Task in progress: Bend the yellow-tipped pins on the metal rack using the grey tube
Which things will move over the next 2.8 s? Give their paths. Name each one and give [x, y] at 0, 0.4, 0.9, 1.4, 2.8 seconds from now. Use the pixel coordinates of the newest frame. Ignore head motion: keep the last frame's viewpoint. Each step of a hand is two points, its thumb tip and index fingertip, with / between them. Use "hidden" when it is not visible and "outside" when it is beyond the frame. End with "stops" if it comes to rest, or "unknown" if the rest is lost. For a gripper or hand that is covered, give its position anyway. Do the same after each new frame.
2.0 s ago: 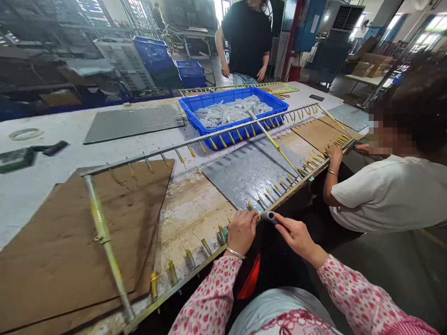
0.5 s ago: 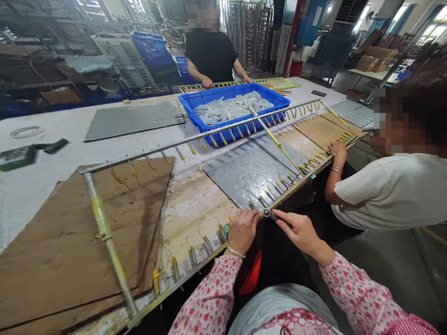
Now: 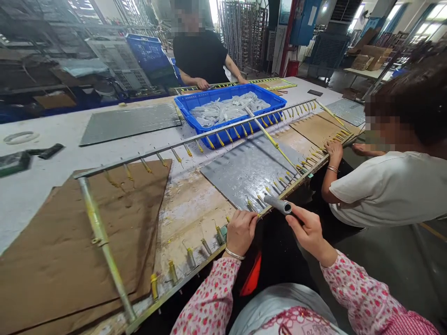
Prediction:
grey T-shaped tube tool: [282, 207] [280, 210] [271, 213] [286, 211] [263, 205]
left hand: [256, 216]/[257, 217] [254, 217]/[256, 219] [254, 218]/[257, 220] [254, 217]/[256, 220] [240, 209]/[245, 215]
right hand: [284, 218]/[277, 205] [284, 219]/[277, 207] [281, 220]/[274, 210] [288, 219]/[282, 207] [269, 212]/[265, 200]

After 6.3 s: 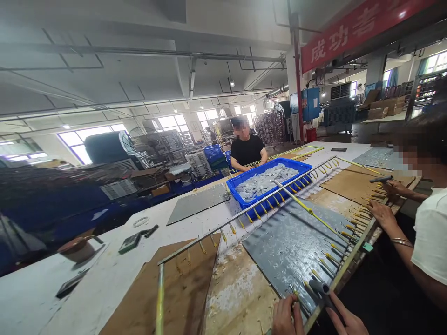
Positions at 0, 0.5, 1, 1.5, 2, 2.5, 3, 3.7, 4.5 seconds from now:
grey T-shaped tube tool: [322, 292] [323, 292] [324, 290] [325, 292] [318, 287] [323, 275] [341, 292] [340, 277] [332, 273]
right hand: [330, 310]/[323, 292] [330, 311]/[323, 294] [330, 310]/[324, 294] [332, 311]/[324, 292] [328, 304]/[319, 281] [328, 293]/[324, 275] [346, 314]/[343, 301] [349, 298]/[344, 284] [344, 294]/[333, 274]

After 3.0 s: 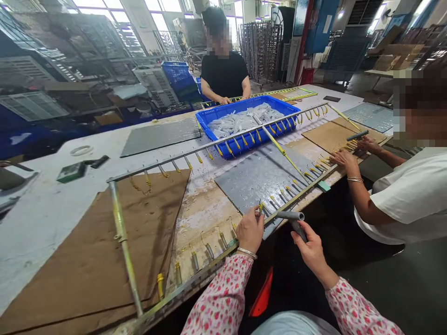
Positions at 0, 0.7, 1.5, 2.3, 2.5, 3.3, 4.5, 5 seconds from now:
grey T-shaped tube tool: [293, 219] [296, 209] [292, 207] [302, 205] [285, 214] [293, 208] [289, 214] [294, 212]
left hand: [262, 215]/[259, 208] [268, 212]/[269, 212] [267, 210]/[266, 215] [267, 210]/[266, 215] [267, 210]/[267, 214] [265, 212]/[266, 210] [270, 212]/[269, 214] [271, 213]/[269, 215]
right hand: [292, 232]/[293, 224] [298, 223]/[298, 213] [296, 221]/[292, 208] [301, 221]/[296, 208] [291, 224]/[285, 210] [298, 221]/[296, 209] [296, 227]/[290, 215] [301, 227]/[295, 215]

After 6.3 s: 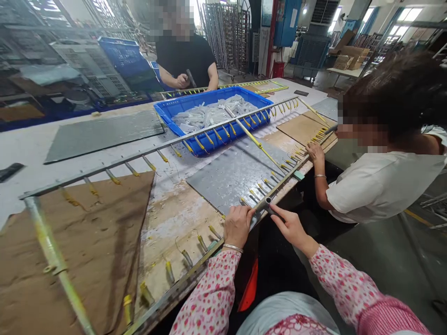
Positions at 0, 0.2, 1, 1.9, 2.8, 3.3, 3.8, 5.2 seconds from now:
grey T-shaped tube tool: [267, 205] [280, 204] [262, 212] [270, 207] [263, 208] [267, 203] [262, 208] [266, 206]

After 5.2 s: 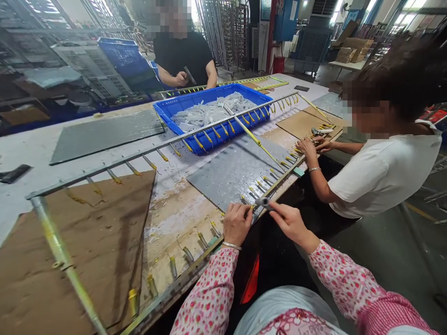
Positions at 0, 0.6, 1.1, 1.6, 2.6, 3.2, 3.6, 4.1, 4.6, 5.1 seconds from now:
grey T-shaped tube tool: [265, 204] [275, 203] [262, 211] [271, 206] [273, 207] [265, 201] [263, 213] [257, 219] [267, 209] [265, 233]
left hand: [250, 209]/[251, 209] [250, 208]/[251, 209] [251, 208]/[251, 209] [251, 208]/[251, 209] [230, 211]/[229, 206] [240, 214]/[241, 214] [241, 215]/[242, 216] [241, 216]/[242, 215] [240, 216]/[242, 215] [220, 212]/[221, 212]
right hand: [275, 213]/[268, 202] [279, 214]/[272, 202] [273, 216]/[267, 205] [278, 215]/[271, 204] [277, 218]/[274, 207] [271, 215]/[268, 202] [270, 226]/[265, 213] [269, 229]/[261, 217] [273, 219]/[268, 207] [290, 176]/[288, 171]

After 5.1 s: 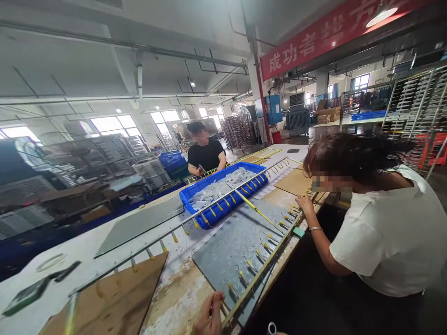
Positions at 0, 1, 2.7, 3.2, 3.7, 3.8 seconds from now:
grey T-shaped tube tool: [272, 329] [296, 323] [247, 248] [245, 249] stops
left hand: [220, 297]/[223, 297] [230, 298]/[227, 293] unknown
right hand: [289, 239]/[288, 233] outside/[300, 325] [249, 256]/[251, 248] stops

